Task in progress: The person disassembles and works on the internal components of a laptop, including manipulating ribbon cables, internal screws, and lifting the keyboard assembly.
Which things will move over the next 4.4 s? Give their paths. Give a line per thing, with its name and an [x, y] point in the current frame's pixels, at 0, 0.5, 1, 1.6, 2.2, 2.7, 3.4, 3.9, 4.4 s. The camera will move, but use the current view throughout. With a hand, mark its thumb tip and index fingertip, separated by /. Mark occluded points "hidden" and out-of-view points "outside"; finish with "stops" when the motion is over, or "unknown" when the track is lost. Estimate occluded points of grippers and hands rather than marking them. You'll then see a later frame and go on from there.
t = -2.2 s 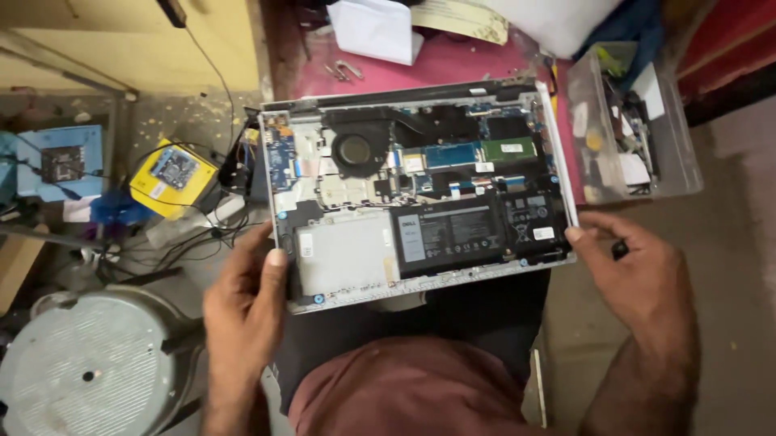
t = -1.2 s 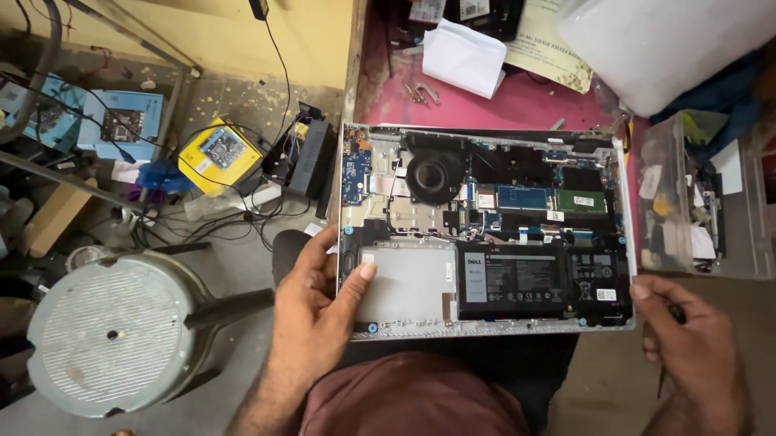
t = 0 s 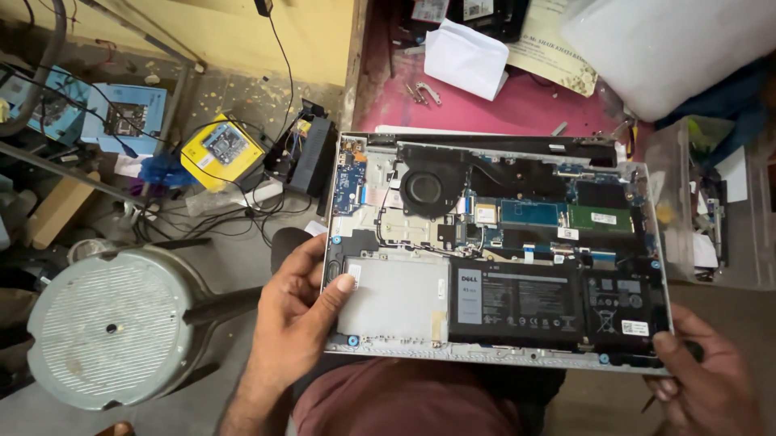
black-handled screwdriver: [689, 354] [682, 338] [683, 335] [682, 344] [679, 342] [683, 341] [716, 357] [713, 430] [477, 426]
left hand: [349, 281]/[344, 238] [361, 293]/[344, 239] [364, 295]/[341, 240] [374, 298]/[338, 239] [378, 293]/[336, 242] [377, 297]/[338, 245] [372, 308]/[327, 241] [316, 303]/[278, 253] [309, 392]/[292, 382]
right hand: [661, 339]/[648, 312] [655, 326]/[642, 295] [655, 322]/[642, 295] [650, 328]/[642, 299] [638, 321]/[647, 287] [638, 322]/[655, 286] [666, 328]/[690, 313] outside/[703, 380] outside/[451, 407]

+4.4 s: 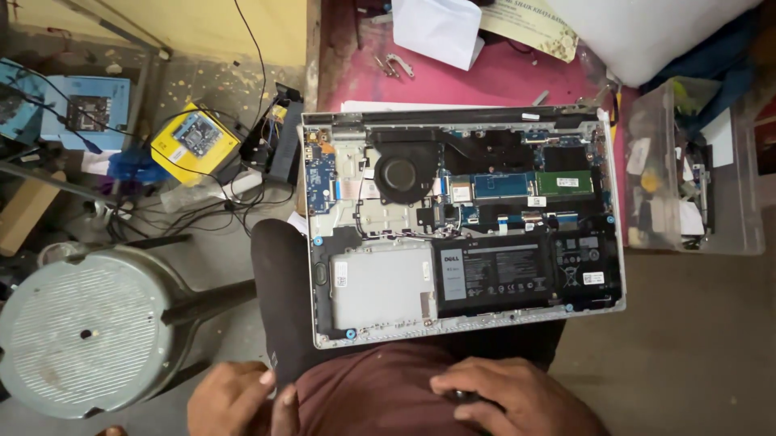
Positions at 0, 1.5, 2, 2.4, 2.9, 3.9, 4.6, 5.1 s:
left hand: [290, 382]/[269, 375] outside/[353, 420] outside/[335, 433] [347, 406]/[345, 372] [404, 305]/[399, 302] [403, 268]/[396, 263] [402, 264]/[395, 259] [409, 267]/[401, 260]
right hand: [457, 414]/[436, 380] [392, 309]/[389, 302] [386, 322]/[381, 312] [382, 323]/[379, 315] [391, 316]/[385, 312] [398, 318]/[403, 311] [392, 319]/[392, 301] outside

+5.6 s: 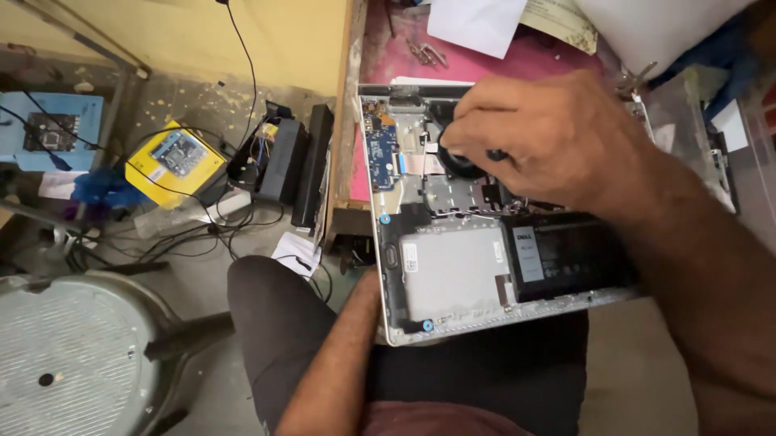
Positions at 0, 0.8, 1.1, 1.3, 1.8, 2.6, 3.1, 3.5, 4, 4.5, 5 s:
black-handled screwdriver: [496, 155] hidden hidden hidden [488, 55] [521, 61] hidden hidden hidden hidden hidden
thin black and white antenna cable: [436, 211] [423, 187] [444, 181] [434, 172] [404, 201] [410, 188] [414, 192] [428, 163] [391, 149] [392, 172] [420, 197]
left hand: [436, 271]/[426, 268] [406, 200]/[405, 163] [404, 207]/[416, 153] [400, 202]/[412, 151] [373, 185]/[379, 145] [378, 194]/[377, 156] [370, 190]/[370, 154] [377, 194]/[376, 159] [373, 197]/[380, 163] [369, 192]/[376, 161] [376, 193]/[376, 157]
right hand: [456, 145]/[453, 138] [426, 139]/[423, 136] [461, 140]/[442, 122] [464, 138]/[442, 123] [416, 144]/[428, 137] [440, 158]/[423, 139] [443, 158]/[436, 142] [470, 159]/[441, 148] [440, 153]/[418, 136] [472, 128]/[466, 109] [428, 170]/[401, 171]

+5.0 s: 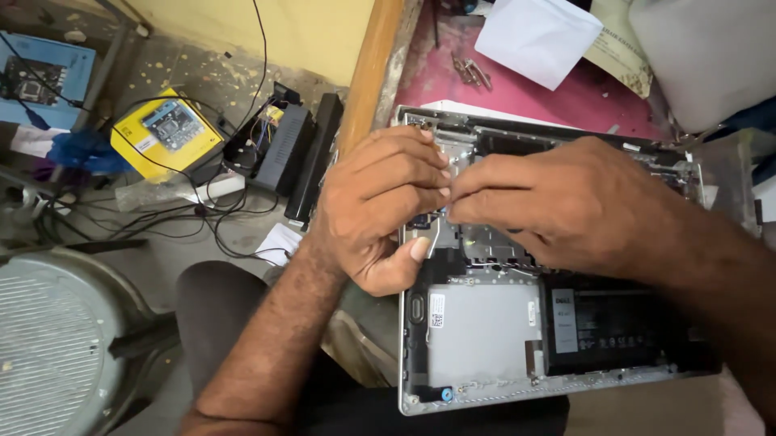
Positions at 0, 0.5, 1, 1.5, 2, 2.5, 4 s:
thin black and white antenna cable: [483, 257] [483, 262] [487, 261] [489, 266] [481, 262] hidden [531, 182]
right hand: [486, 218]/[457, 215] [474, 208]/[460, 206] [469, 218]/[463, 212] [469, 225]/[452, 215] [493, 244]/[473, 245] [503, 248]/[482, 262] [584, 263]/[541, 246]

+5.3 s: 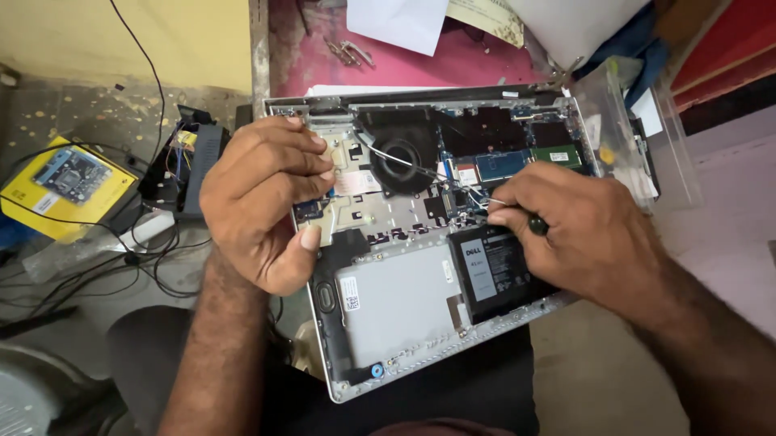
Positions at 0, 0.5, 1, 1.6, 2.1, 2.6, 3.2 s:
black-handled screwdriver: [537, 225] [518, 236] [566, 197] [507, 239] [641, 201] outside [595, 235]
thin black and white antenna cable: [430, 173] [410, 211] [422, 184] [395, 231] [412, 216] [432, 200] [428, 227]
left hand: [326, 228]/[324, 180] [325, 232]/[324, 183] [323, 233]/[322, 184] [333, 229]/[330, 180] [457, 252]/[476, 171] [409, 210]/[409, 200] [412, 226]/[395, 222]
right hand: [493, 219]/[500, 208] [478, 230]/[480, 220] [508, 200]/[505, 181] [457, 252]/[461, 228] [466, 201]/[472, 186] [744, 175]/outside [565, 226]/[567, 211]

